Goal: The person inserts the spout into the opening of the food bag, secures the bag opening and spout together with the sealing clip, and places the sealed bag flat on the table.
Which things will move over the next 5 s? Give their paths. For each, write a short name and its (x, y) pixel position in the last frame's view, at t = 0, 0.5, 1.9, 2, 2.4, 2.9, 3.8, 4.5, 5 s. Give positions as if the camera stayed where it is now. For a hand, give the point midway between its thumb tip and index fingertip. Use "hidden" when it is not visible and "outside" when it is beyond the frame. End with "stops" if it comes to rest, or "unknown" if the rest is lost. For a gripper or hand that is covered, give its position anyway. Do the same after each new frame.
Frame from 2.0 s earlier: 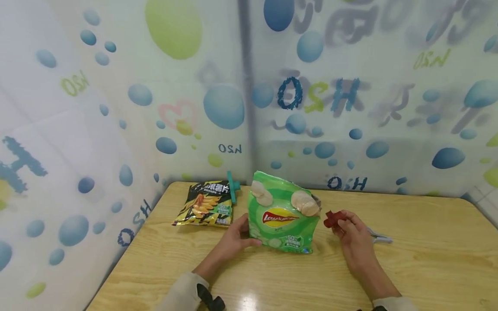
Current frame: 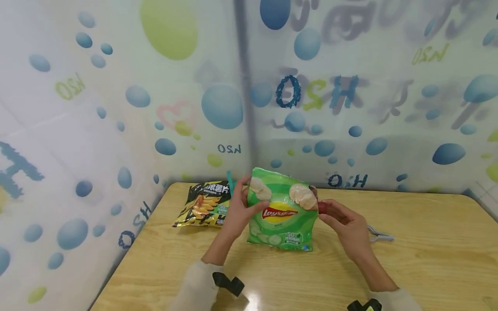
green Lay's chip bag: (282, 213) (282, 218) (264, 226) (263, 228) (261, 230) stops
red spout with cap: (321, 207) (319, 211) (300, 219) (299, 220) (292, 226) (287, 228) (296, 221) (293, 231) (299, 228)
left hand: (256, 189) (279, 188) (289, 218) (288, 218) (284, 218) (275, 214) (247, 193) (236, 196) (238, 196)
right hand: (319, 209) (317, 213) (301, 221) (300, 221) (294, 225) (291, 228) (296, 223) (289, 233) (295, 230)

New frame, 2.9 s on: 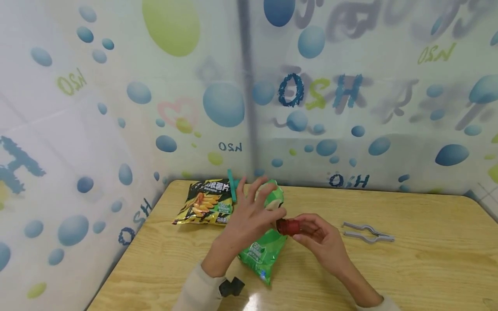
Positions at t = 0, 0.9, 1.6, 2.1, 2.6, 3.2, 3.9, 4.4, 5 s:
green Lay's chip bag: (262, 233) (261, 234) (259, 232) (263, 231) (267, 229) (269, 230) (270, 230) (269, 232) (266, 246)
red spout with cap: (288, 227) (297, 221) (294, 231) (299, 228) (303, 224) (304, 225) (306, 226) (305, 227) (298, 231)
left hand: (276, 213) (248, 192) (237, 194) (239, 195) (242, 196) (242, 196) (251, 192) (293, 223) (289, 231)

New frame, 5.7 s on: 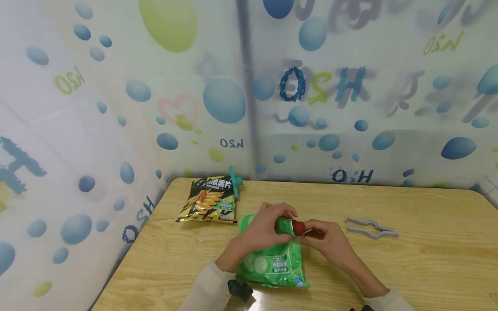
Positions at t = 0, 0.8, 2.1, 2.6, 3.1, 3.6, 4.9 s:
green Lay's chip bag: (272, 253) (279, 257) (282, 257) (282, 255) stops
red spout with cap: (296, 227) (298, 222) (300, 220) (297, 216) (293, 213) stops
left hand: (291, 226) (289, 220) (293, 215) (292, 218) (288, 212) stops
right hand: (293, 235) (293, 228) (294, 227) (298, 225) (350, 219) (391, 231) (387, 240)

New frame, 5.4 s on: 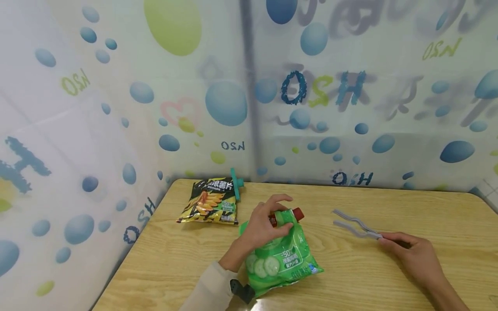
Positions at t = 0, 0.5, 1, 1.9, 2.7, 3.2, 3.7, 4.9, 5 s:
red spout with cap: (294, 215) (294, 215) (296, 215) (299, 216) (304, 220) (306, 223) (303, 220) stops
gray sealing clip: (357, 227) (344, 226) (332, 222) (305, 227) (298, 226) (297, 253) (299, 249) (300, 223) (299, 225)
left hand: (288, 211) (288, 211) (289, 212) (291, 213) (293, 217) (297, 218) (294, 215) stops
right hand: (375, 238) (361, 238) (345, 240) (317, 240) (308, 235) (308, 239) (319, 249) (314, 243) (312, 243)

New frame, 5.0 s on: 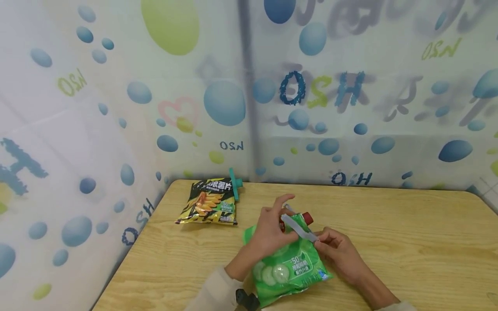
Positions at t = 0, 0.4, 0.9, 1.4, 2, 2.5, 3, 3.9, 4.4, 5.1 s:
red spout with cap: (304, 219) (307, 222) (309, 226) (312, 229) (313, 230) (314, 232) (313, 228) (311, 224) (310, 226) (308, 231)
gray sealing clip: (298, 225) (302, 221) (306, 230) (307, 225) (307, 235) (306, 235) (305, 234) (305, 222) (304, 224) (301, 228)
left hand: (292, 214) (294, 216) (298, 218) (302, 222) (303, 224) (304, 226) (303, 223) (294, 213) (298, 223) (298, 226)
right hand: (311, 244) (314, 245) (311, 245) (315, 247) (314, 245) (311, 246) (314, 252) (313, 247) (311, 249) (306, 256)

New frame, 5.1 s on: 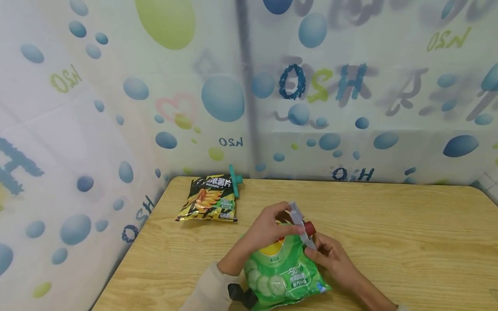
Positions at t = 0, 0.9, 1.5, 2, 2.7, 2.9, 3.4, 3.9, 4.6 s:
red spout with cap: (308, 229) (308, 231) (309, 232) (310, 235) (311, 236) (310, 235) (311, 233) (309, 235) (308, 239)
gray sealing clip: (301, 225) (301, 228) (302, 229) (304, 231) (304, 231) (302, 230) (303, 228) (302, 233) (301, 236)
left hand: (298, 223) (300, 222) (302, 221) (303, 222) (304, 224) (303, 223) (303, 223) (301, 227) (301, 234)
right hand: (306, 253) (297, 250) (298, 252) (300, 257) (301, 259) (301, 258) (303, 256) (307, 234) (306, 241)

